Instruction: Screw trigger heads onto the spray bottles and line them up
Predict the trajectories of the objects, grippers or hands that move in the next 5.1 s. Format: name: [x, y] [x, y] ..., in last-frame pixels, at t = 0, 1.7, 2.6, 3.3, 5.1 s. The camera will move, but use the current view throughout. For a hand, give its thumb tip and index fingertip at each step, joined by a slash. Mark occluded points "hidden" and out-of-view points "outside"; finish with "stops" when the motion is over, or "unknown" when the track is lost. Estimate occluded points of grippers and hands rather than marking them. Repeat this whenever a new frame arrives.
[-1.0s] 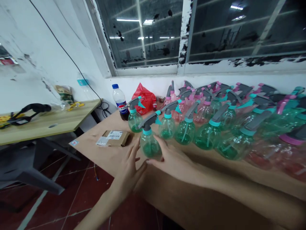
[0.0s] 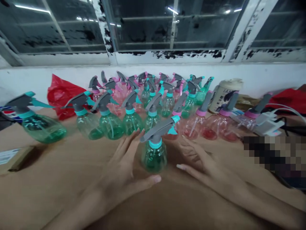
green spray bottle with grey trigger head: [154, 149] [162, 150] [161, 152] [161, 151] [161, 148]
right hand: [184, 166]/[184, 140] [184, 164]/[179, 155] stops

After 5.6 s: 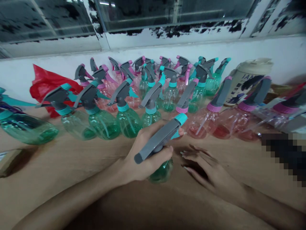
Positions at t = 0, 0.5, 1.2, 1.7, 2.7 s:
left hand: [168, 147]/[174, 143] [168, 146]/[174, 138] [175, 158]/[184, 136] [175, 150]/[177, 146] unknown
right hand: [190, 169]/[183, 161] [190, 169]/[183, 161] [190, 169]/[183, 159] [190, 169]/[182, 160] [187, 176]/[179, 159]

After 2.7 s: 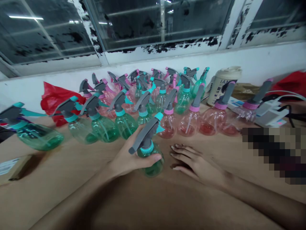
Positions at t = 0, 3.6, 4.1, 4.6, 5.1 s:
green spray bottle with grey trigger head: [79, 125] hidden hidden [127, 149] [130, 149]
right hand: [177, 169]/[171, 155] [188, 153]/[191, 155] [196, 163]/[203, 157] [192, 157]/[195, 157] [183, 156]/[186, 155]

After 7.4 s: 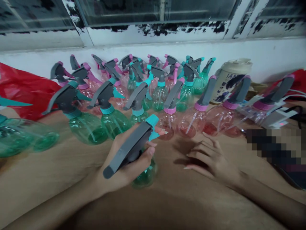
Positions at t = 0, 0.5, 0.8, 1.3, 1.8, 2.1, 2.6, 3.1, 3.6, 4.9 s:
right hand: [188, 168]/[187, 159] [189, 165]/[185, 153] [189, 167]/[185, 159] [189, 168]/[185, 159] [190, 164]/[184, 158] [190, 164]/[185, 157] [191, 162]/[187, 154] [193, 163]/[187, 158] [189, 167]/[181, 160] [190, 167]/[182, 154]

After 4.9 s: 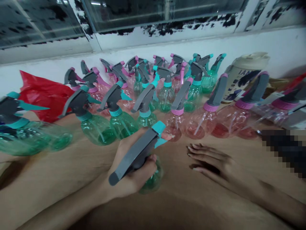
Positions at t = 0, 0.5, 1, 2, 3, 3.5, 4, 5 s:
green spray bottle with grey trigger head: [146, 166] [146, 166] [148, 163] [147, 164] [145, 166] [62, 185] [54, 144] [65, 132]
left hand: [152, 156]/[163, 143] [153, 156]/[162, 150] [155, 153]/[160, 145] [156, 154]/[157, 151] [145, 170]/[142, 153] [50, 190]/[54, 177] [45, 141]/[47, 135] outside
right hand: [199, 169]/[190, 155] [199, 169]/[190, 156] [199, 169]/[190, 156] [200, 169]/[190, 156] [199, 170]/[189, 158] [191, 168]/[184, 156] [139, 176]/[136, 163] [106, 157]/[109, 147]

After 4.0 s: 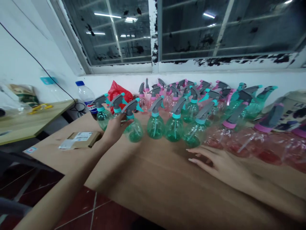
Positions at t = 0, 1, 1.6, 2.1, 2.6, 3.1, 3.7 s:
green spray bottle with grey trigger head: [133, 124] [137, 119] stops
green spray bottle with grey trigger head: [155, 121] [155, 121] [155, 121] [156, 121] [153, 128] [186, 160] [228, 168]
small flat cardboard box with labels: [80, 139] [79, 139] [76, 132] stops
left hand: [133, 120]/[131, 117] [94, 145]/[92, 139] [108, 138]/[108, 133] [159, 122]/[154, 112] [156, 130]/[151, 121] [203, 171]/[187, 151] [273, 188]/[244, 156]
right hand: [195, 160]/[189, 152] [168, 141]/[168, 135] [167, 142]/[167, 137] [187, 167]/[183, 163] [206, 204]/[198, 200] [222, 190]/[214, 165] [237, 198]/[230, 164]

